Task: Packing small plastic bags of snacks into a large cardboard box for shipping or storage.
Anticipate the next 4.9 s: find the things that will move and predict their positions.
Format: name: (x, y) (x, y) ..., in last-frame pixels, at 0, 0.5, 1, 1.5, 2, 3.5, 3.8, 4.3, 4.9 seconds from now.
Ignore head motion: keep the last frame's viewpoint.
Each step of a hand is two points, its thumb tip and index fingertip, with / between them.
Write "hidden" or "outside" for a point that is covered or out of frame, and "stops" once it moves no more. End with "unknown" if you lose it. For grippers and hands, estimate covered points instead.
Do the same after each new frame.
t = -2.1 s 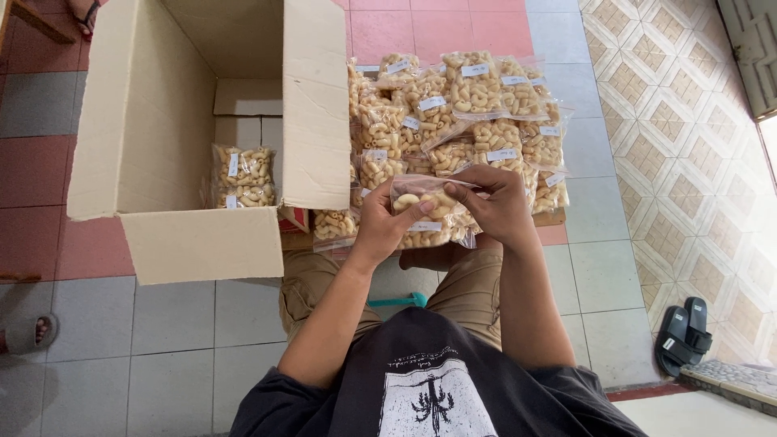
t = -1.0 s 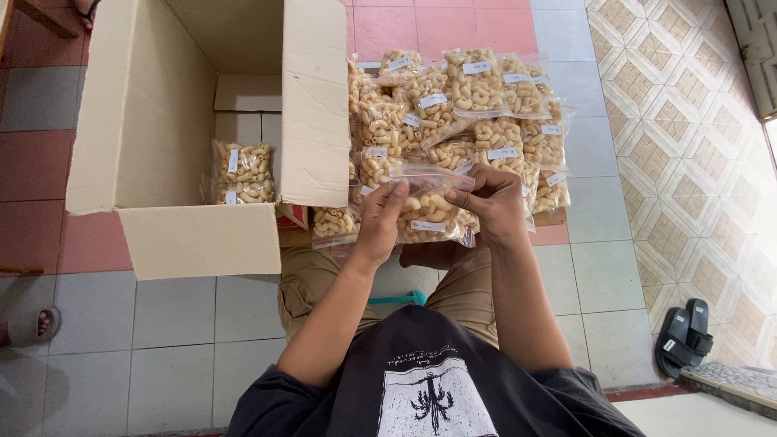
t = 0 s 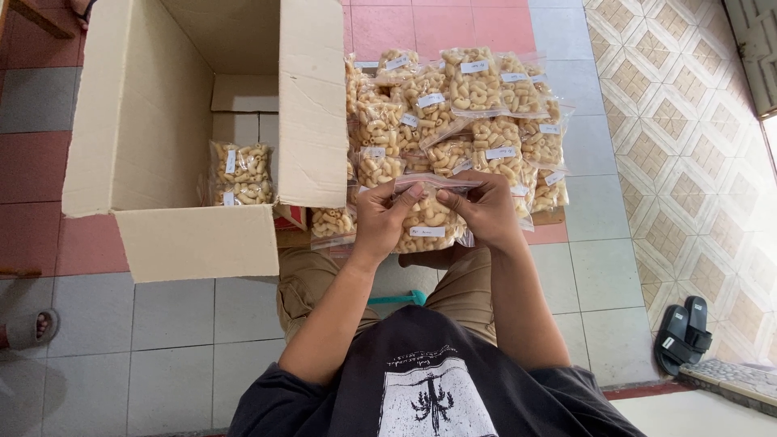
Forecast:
clear labeled bag of macaroni snacks: (429, 220) (434, 213) (438, 213) (441, 215) (435, 215) (441, 205) (436, 201) (436, 207) (434, 209)
left hand: (420, 185)/(426, 186) (422, 186)/(426, 183) (429, 192)/(428, 190) (430, 196)/(427, 199) (397, 180)/(411, 186) (411, 172)/(423, 176) (394, 170)/(410, 170) (401, 166)/(417, 161) (428, 176)/(429, 172)
right hand: (434, 194)/(442, 190) (445, 183)/(451, 180) (438, 185)/(444, 185) (450, 194)/(465, 194) (473, 170)/(473, 181) (472, 166)/(482, 163) (476, 155)/(480, 155) (450, 173)/(452, 175) (434, 174)/(442, 173)

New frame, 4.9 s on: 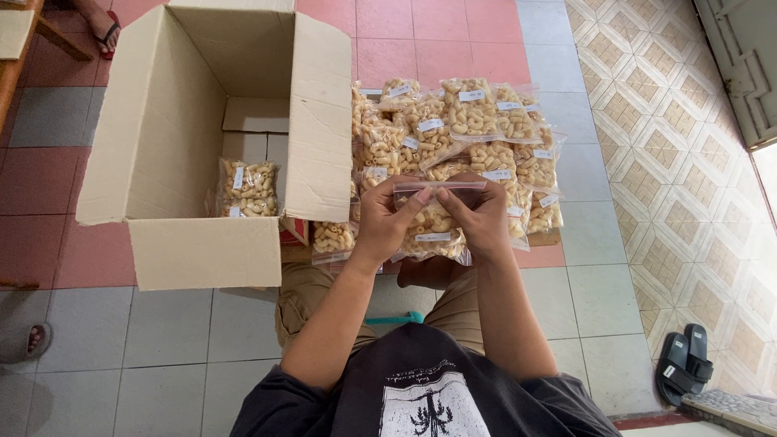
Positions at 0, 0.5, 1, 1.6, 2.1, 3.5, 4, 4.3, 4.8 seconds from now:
clear labeled bag of macaroni snacks: (433, 223) (440, 214) (437, 210) (430, 209) (427, 201) (418, 221) (427, 221) stops
left hand: (429, 191)/(429, 189) (429, 194)/(424, 196) (420, 190)/(415, 191) (410, 175)/(411, 167) (424, 192)/(415, 189) (390, 194)/(371, 162) (430, 236)/(413, 186) (427, 225)/(412, 198) (415, 213)/(402, 185)
right hand: (434, 190)/(442, 190) (447, 191)/(454, 196) (478, 179)/(474, 184) (435, 228)/(445, 186) (427, 228)/(443, 165) (441, 203)/(442, 192) (456, 196)/(458, 181) (460, 190)/(457, 179) (434, 242)/(456, 175)

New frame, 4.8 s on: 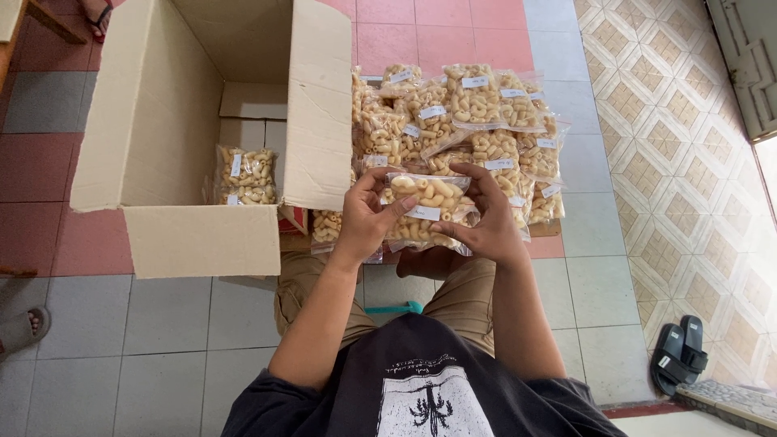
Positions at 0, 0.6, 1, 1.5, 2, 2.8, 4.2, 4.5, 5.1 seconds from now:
clear labeled bag of macaroni snacks: (426, 209) (423, 196) (409, 180) (352, 151) (237, 92) (244, 133) stops
left hand: (415, 203)/(402, 174) (425, 203)/(404, 157) (407, 183)/(382, 144) (325, 151)/(298, 109) (184, 76)/(159, 47) (239, 186)/(220, 160) (233, 177)/(227, 154) (228, 145)/(217, 127) (351, 171)/(350, 143)
right hand: (435, 232)/(458, 164) (437, 202)/(459, 149) (422, 201)/(438, 140) (364, 150)/(364, 97) (205, 54)/(192, 23) (211, 107)/(203, 93) (233, 108)/(214, 114) (196, 82)/(172, 72) (376, 107)/(360, 80)

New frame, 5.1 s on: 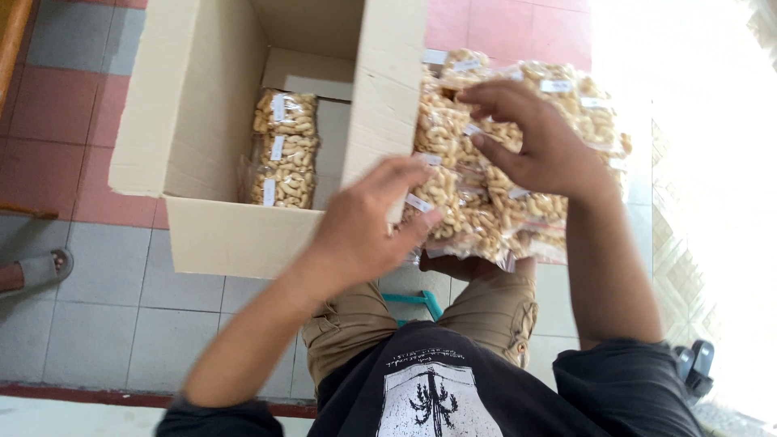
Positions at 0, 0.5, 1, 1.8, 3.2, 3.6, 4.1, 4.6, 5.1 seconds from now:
clear labeled bag of macaroni snacks: (431, 199) (431, 199) (431, 199) (437, 201) (499, 253) (494, 252) (492, 247) (497, 251) (501, 253)
left hand: (437, 213)/(433, 172) (503, 249)/(501, 226) (519, 244)/(516, 223) (463, 251)/(448, 230) (521, 259)/(535, 253) (518, 245)/(520, 239) (510, 244)/(505, 230) (518, 250)/(521, 232) (517, 237)/(517, 239)
right hand: (470, 135)/(457, 101) (527, 214)/(530, 189) (544, 224)/(548, 206) (462, 189)/(466, 182) (502, 263)/(513, 237) (519, 249)/(519, 245) (517, 244)/(523, 240) (525, 234)/(523, 232) (536, 232)/(532, 235)

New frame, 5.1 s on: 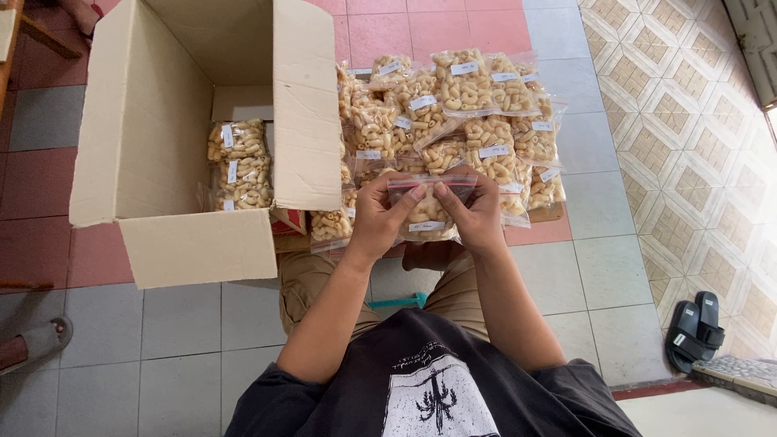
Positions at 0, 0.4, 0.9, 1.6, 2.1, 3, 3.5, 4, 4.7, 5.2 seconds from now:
clear labeled bag of macaroni snacks: (429, 215) (430, 214) (422, 211) (422, 208) (426, 207) (418, 205) (426, 204) (422, 206) (423, 202) (424, 199)
left hand: (420, 188)/(421, 191) (424, 193)/(418, 194) (399, 188)/(404, 194) (406, 181)/(412, 181) (429, 193)/(433, 186) (399, 188)/(362, 162) (424, 222)/(401, 168) (420, 213)/(404, 186) (423, 209)/(409, 180) (417, 197)/(411, 180)
right hand: (436, 181)/(437, 186) (437, 188)/(446, 191) (458, 179)/(448, 182) (441, 200)/(452, 161) (441, 188)/(461, 157) (434, 184)/(460, 152) (451, 177)/(487, 147) (444, 187)/(442, 174) (429, 211)/(439, 186) (439, 192)/(464, 149)

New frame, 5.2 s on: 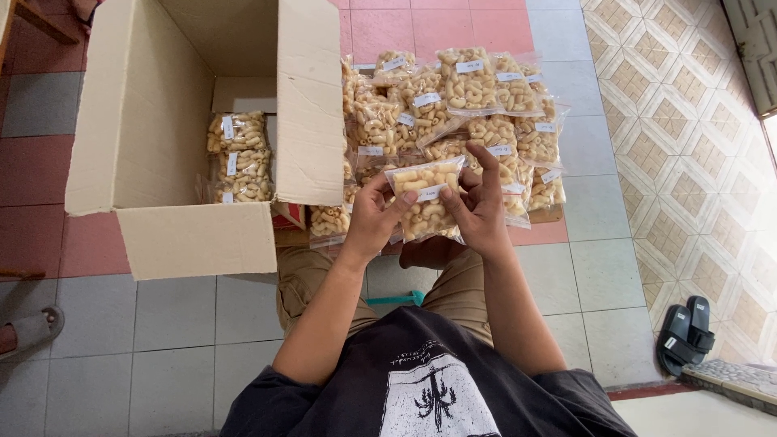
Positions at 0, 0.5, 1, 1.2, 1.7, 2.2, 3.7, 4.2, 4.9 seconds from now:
clear labeled bag of macaroni snacks: (429, 197) (431, 196) (430, 197) (432, 194) (435, 185) (391, 162) (213, 85) (219, 89) (213, 87)
left hand: (422, 195)/(416, 178) (417, 188)/(420, 184) (403, 177)/(408, 175) (407, 176)/(405, 170) (392, 177)/(401, 176) (355, 171)/(358, 165) (234, 180)/(226, 146) stops
right hand: (444, 191)/(470, 147) (438, 195)/(449, 158) (436, 198)/(450, 161) (439, 194)/(453, 156) (443, 183)/(457, 146) (404, 160)/(416, 112) (204, 87)/(203, 59) (242, 102)/(223, 85) (237, 88)/(209, 77)

